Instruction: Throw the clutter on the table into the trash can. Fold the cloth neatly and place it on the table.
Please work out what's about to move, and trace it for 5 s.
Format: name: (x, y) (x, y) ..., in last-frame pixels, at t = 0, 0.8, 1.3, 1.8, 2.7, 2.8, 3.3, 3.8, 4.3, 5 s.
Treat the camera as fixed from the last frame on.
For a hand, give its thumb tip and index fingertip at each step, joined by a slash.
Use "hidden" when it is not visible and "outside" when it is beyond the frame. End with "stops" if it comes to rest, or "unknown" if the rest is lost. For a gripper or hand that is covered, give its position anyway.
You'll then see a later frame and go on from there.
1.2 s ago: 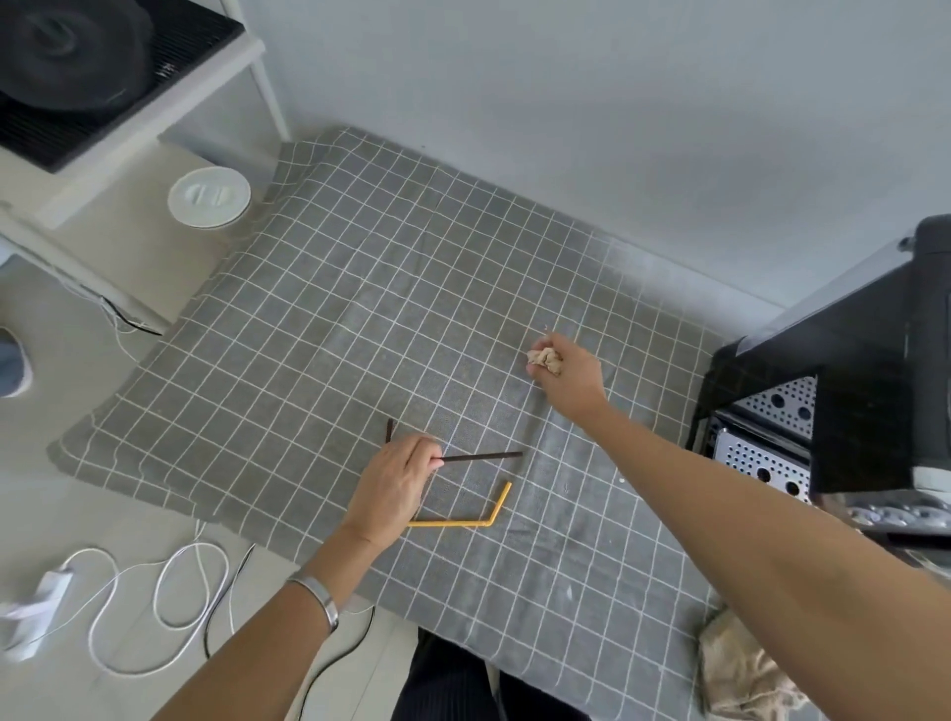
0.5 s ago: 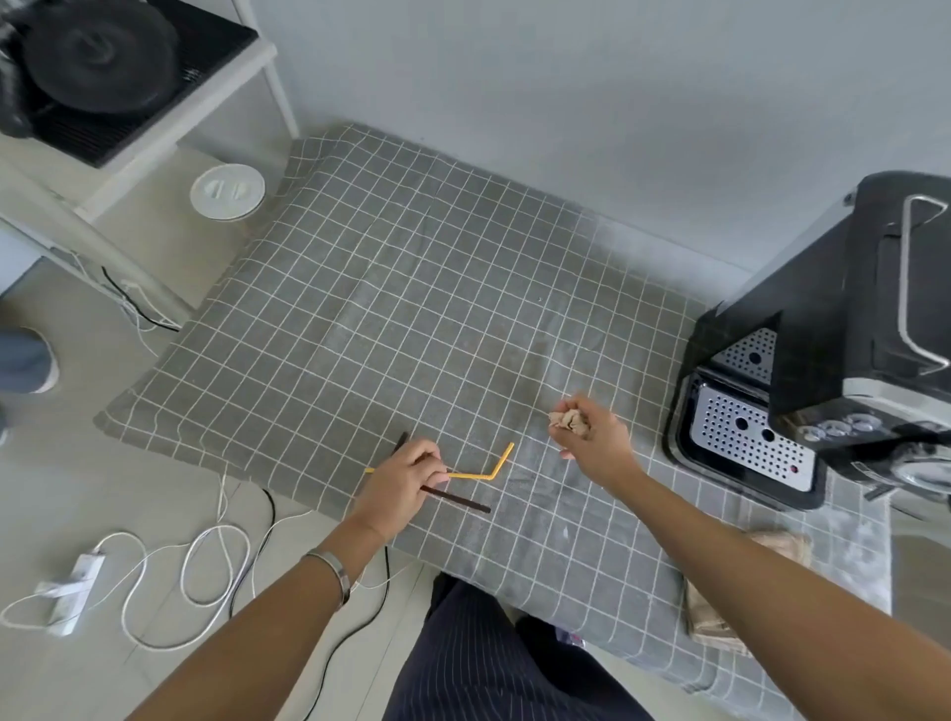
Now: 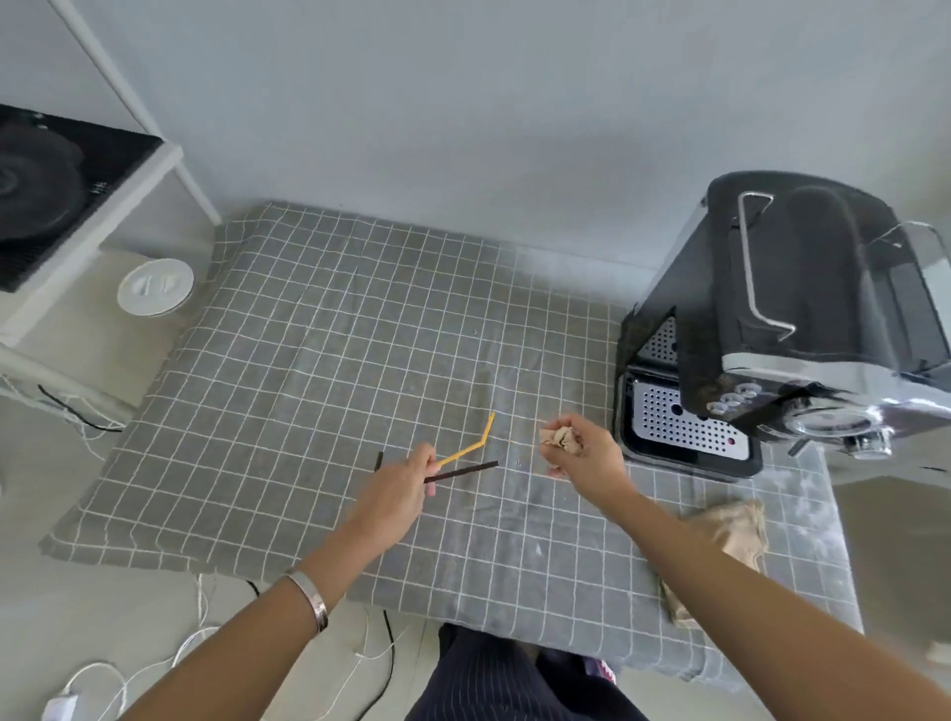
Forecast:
dark brown bendy straw: (437, 477) outside (866, 674) hidden hidden hidden hidden hidden hidden hidden
yellow bendy straw: (453, 456) outside (869, 624) hidden hidden hidden hidden hidden hidden hidden
crumpled paper wad: (562, 439) outside (921, 677) (866, 631) hidden hidden hidden hidden hidden hidden
beige cloth: (721, 553) (721, 553) (721, 553) (721, 553) (721, 553) (721, 553) (711, 560) (771, 578) (876, 522) (676, 604)
left hand: (427, 474)/(430, 472) outside (873, 652)/(884, 663) (883, 595)/(849, 596) (652, 581)/(652, 562) (638, 592)/(641, 566) (656, 598)/(675, 567) (782, 539)/(777, 540) (862, 463)/(845, 447) (636, 638)/(641, 639)
right hand: (544, 449)/(545, 435) outside (914, 652)/(886, 657) (931, 647)/(896, 654) (785, 590)/(783, 592) (753, 609)/(746, 593) (736, 592)/(727, 558) (818, 527)/(817, 540) outside (726, 629)/(732, 633)

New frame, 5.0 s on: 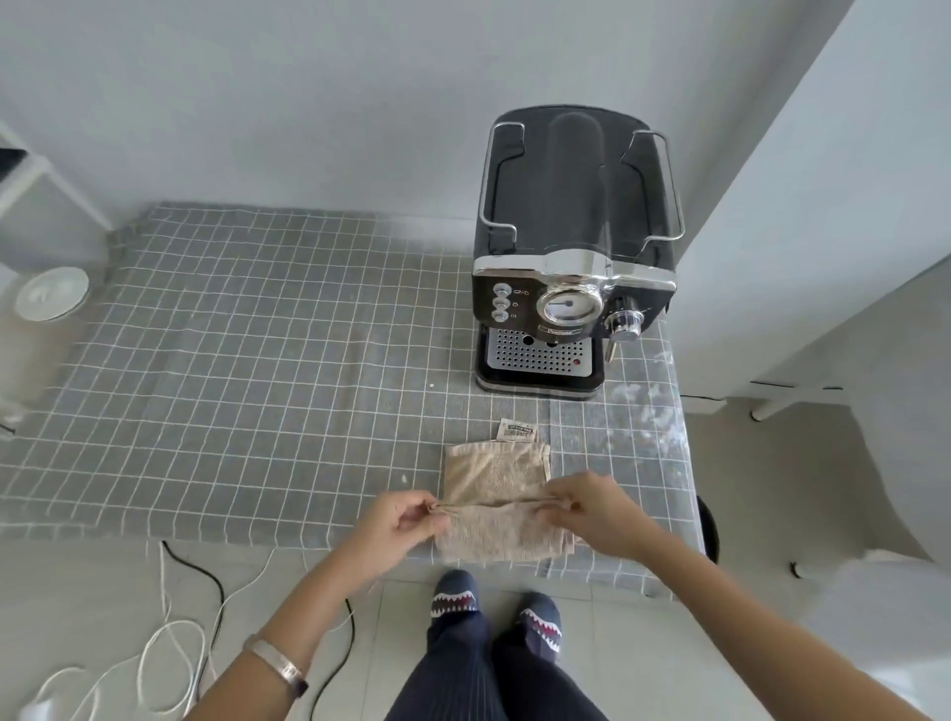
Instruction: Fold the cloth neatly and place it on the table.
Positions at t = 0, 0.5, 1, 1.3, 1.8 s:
beige cloth: (498, 500) (498, 492) (568, 491) (617, 478) (614, 480)
left hand: (449, 528)/(454, 528) (468, 461)/(452, 446) (533, 457)/(523, 441) (588, 460)/(577, 409) (596, 502)/(591, 453)
right hand: (540, 514)/(551, 519) (526, 463)/(543, 469) (613, 463)/(624, 468) (656, 468)/(680, 427) (637, 488)/(657, 450)

